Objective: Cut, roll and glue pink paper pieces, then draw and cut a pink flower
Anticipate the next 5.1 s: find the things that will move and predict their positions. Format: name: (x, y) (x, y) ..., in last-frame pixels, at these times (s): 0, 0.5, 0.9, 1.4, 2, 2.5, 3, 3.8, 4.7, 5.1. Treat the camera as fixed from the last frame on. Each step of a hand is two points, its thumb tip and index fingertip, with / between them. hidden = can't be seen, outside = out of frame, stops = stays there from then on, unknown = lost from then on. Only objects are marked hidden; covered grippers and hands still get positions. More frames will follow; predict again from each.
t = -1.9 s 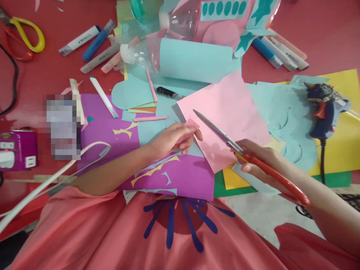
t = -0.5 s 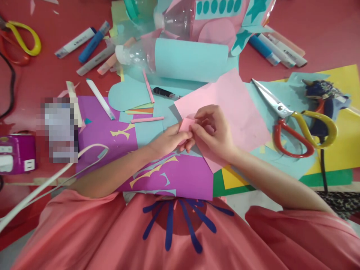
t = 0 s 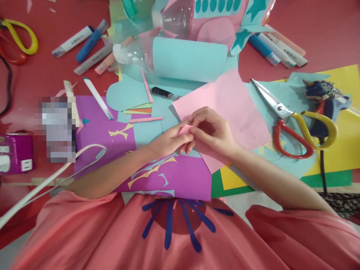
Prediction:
scissors with red and yellow handles: (288, 116) (288, 116) (288, 116) (288, 116) (288, 116) (288, 116) (286, 115) (263, 138) (235, 138) (236, 138)
small pink paper strip: (185, 130) (194, 117) (183, 114) (179, 123) (182, 120) (188, 112) (189, 113) (189, 118) (193, 121) (193, 121)
left hand: (198, 138)/(193, 139) (189, 112)/(193, 127) (176, 106)/(181, 107) (186, 116)/(175, 103) (185, 117)/(179, 113) (192, 129)/(187, 115) (189, 131)/(188, 112) (193, 139)/(190, 111) (192, 139)/(196, 118) (192, 140)/(196, 117)
right hand: (189, 130)/(195, 132) (205, 109)/(204, 114) (203, 127)/(200, 132) (191, 139)/(197, 143) (189, 146)/(185, 145) (197, 128)/(202, 140) (288, 131)/(291, 111) (251, 153)/(253, 132) (225, 148)/(226, 134) (225, 148)/(227, 137)

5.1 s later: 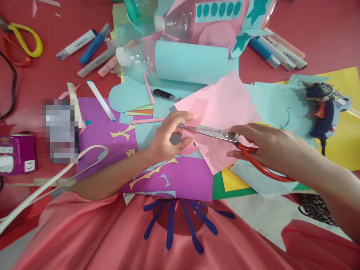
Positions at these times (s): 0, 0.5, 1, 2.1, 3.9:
scissors with red and yellow handles: (237, 140) (241, 138) (276, 119) stops
small pink paper strip: (194, 122) (192, 120) (188, 117) (189, 116) (194, 106)
left hand: (194, 141)/(197, 119) (193, 139)/(194, 115) (192, 132)/(188, 108) (185, 129)/(190, 107) (200, 143)/(204, 150)
right hand: (226, 149)/(228, 138) (233, 148)/(234, 135) (275, 131)/(277, 115) (191, 129)/(195, 114) (175, 168)/(157, 173)

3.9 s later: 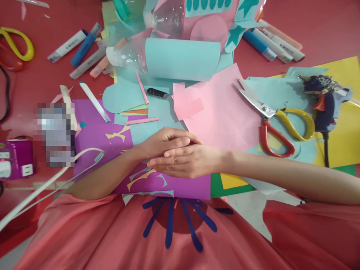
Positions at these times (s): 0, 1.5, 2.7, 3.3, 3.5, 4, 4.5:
left hand: (194, 142)/(200, 149) (188, 128)/(181, 136) (193, 167)/(215, 155) (194, 166)/(208, 154) (193, 166)/(210, 149) (193, 163)/(212, 137) (175, 122)/(186, 112)
right hand: (172, 167)/(154, 174) (171, 179)/(167, 180) (215, 122)/(203, 134) (215, 123)/(211, 136) (216, 122)/(207, 127) (234, 113)/(243, 101) (197, 114)/(196, 102)

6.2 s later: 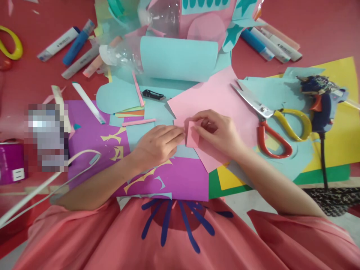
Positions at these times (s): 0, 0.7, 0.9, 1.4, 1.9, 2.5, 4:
small pink paper strip: (191, 133) (190, 132) (187, 131) (186, 131) (185, 129) stops
black pen: (155, 95) (155, 95) (155, 95) (155, 95) (155, 95) (155, 95) (244, 107)
left hand: (175, 141)/(184, 138) (175, 143)/(186, 140) (174, 143)/(186, 139) (175, 143)/(186, 138) (176, 144)/(187, 138) (179, 146)/(188, 140) (182, 150)/(188, 141)
right hand: (195, 126)/(191, 123) (194, 125)/(189, 128) (188, 136)/(184, 131) (188, 137)/(182, 128) (189, 136)/(182, 129) (190, 136)/(182, 129) (236, 80)/(207, 121)

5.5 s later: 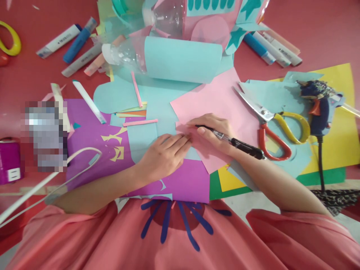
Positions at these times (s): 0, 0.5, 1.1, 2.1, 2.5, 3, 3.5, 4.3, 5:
black pen: (231, 140) (232, 140) (232, 135) (227, 136) (227, 136) (228, 134) (232, 132) (241, 128) (242, 123)
left hand: (183, 151)/(191, 143) (177, 147)/(190, 143) stops
right hand: (195, 130)/(184, 128) (197, 127)/(184, 126) (196, 126)/(197, 127) (192, 131)/(193, 134) (194, 128)/(196, 134) (196, 125)/(199, 132) (199, 123)/(202, 129) (205, 123)/(208, 128) (204, 122)/(210, 128)

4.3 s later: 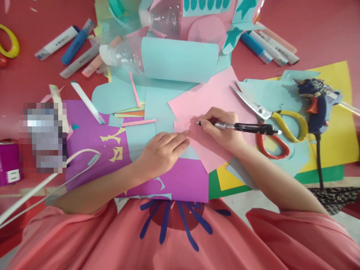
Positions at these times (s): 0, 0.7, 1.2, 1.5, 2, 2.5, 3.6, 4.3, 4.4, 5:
black pen: (238, 127) (239, 122) (240, 122) (245, 118) (221, 116) (222, 112) (212, 124) stops
left hand: (179, 146)/(188, 142) (177, 146)/(188, 142) (178, 145)/(188, 142) (182, 152)/(189, 142) (189, 165)/(189, 140) (189, 164)/(189, 141) stops
right hand: (203, 122)/(206, 127) (202, 121)/(208, 127) (204, 123)/(209, 127) (206, 122)/(210, 128) (186, 118)/(199, 124) (193, 120)/(203, 124) (177, 125)/(189, 130) (181, 119)/(194, 126) (179, 122)/(191, 128) (182, 121)/(194, 126)

